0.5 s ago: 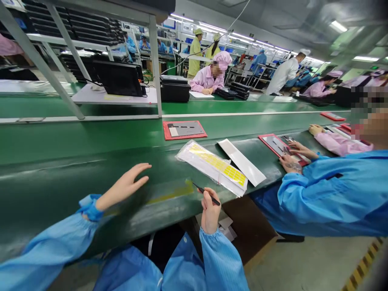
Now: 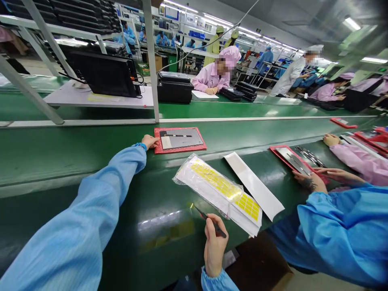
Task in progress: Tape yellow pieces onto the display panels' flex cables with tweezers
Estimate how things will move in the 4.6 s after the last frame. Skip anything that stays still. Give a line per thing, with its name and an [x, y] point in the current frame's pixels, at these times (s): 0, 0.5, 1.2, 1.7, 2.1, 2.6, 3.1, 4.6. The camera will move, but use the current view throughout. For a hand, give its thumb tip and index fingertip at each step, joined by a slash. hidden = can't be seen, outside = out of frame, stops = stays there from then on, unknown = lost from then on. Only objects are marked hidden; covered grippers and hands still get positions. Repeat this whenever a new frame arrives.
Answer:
black tweezers: [210, 221] [209, 219] [160, 227] [155, 224] [155, 223] [155, 224] [155, 225] [190, 210]
display panel on red bubble wrap: [180, 139] [140, 158] [138, 196] stops
small yellow tape piece: [192, 206] [188, 204] [137, 227] [133, 229] stops
left hand: [163, 135]/[161, 136] [120, 166]/[114, 166] [117, 269]/[124, 276] [118, 257]/[122, 229] [118, 257]/[122, 229] [118, 256]/[124, 230] [119, 255]/[129, 229] [114, 256]/[132, 234]
right hand: [207, 218]/[207, 217] [207, 216]/[207, 216] [156, 226]/[157, 227] [149, 223]/[150, 223] [149, 223]/[151, 224] [149, 223]/[150, 224] [149, 223]/[149, 225] [186, 207]/[188, 206]

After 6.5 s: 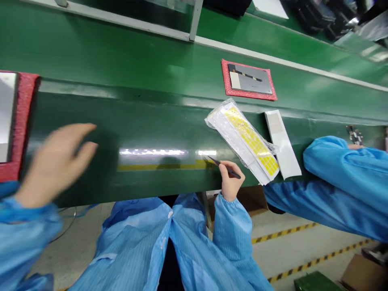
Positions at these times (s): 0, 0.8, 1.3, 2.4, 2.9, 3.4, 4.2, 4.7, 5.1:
black tweezers: [224, 167] [215, 174] [218, 173] [226, 174] [228, 170] [231, 166] [210, 177] [186, 175] [185, 175]
display panel on red bubble wrap: [249, 80] [249, 80] [249, 80] [249, 80] [249, 80] [207, 67] [179, 136] stops
small yellow tape piece: hidden hidden [202, 164] [205, 164] [208, 155] [214, 149] [184, 163] [168, 161] [167, 161]
right hand: [221, 164]/[220, 163] [211, 171]/[208, 169] [213, 170]/[211, 169] [221, 171]/[221, 173] [224, 166]/[223, 165] [228, 164]/[227, 162] [206, 175]/[209, 177] [183, 172]/[185, 174] [181, 172]/[183, 174]

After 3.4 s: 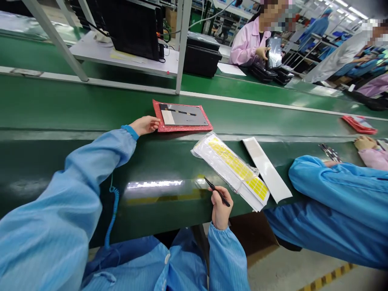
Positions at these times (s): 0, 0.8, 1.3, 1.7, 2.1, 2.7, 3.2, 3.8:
black tweezers: [217, 192] [195, 205] [174, 206] [172, 207] [172, 207] [172, 207] [196, 201] [200, 197]
display panel on red bubble wrap: [182, 116] [165, 167] stops
small yellow tape piece: [201, 176] [171, 193] [156, 193] stops
left hand: [161, 119]/[158, 123] [182, 216]/[178, 236] [145, 208]/[150, 204] [145, 209]/[151, 204] [149, 210]/[154, 201] [149, 213]/[159, 196] [148, 214]/[164, 197] [139, 183]/[136, 173]
right hand: [213, 190]/[214, 189] [191, 203]/[195, 205] [170, 203]/[172, 206] [168, 204]/[170, 206] [169, 205]/[170, 207] [169, 204]/[169, 207] [192, 197]/[193, 200] [197, 193]/[200, 195]

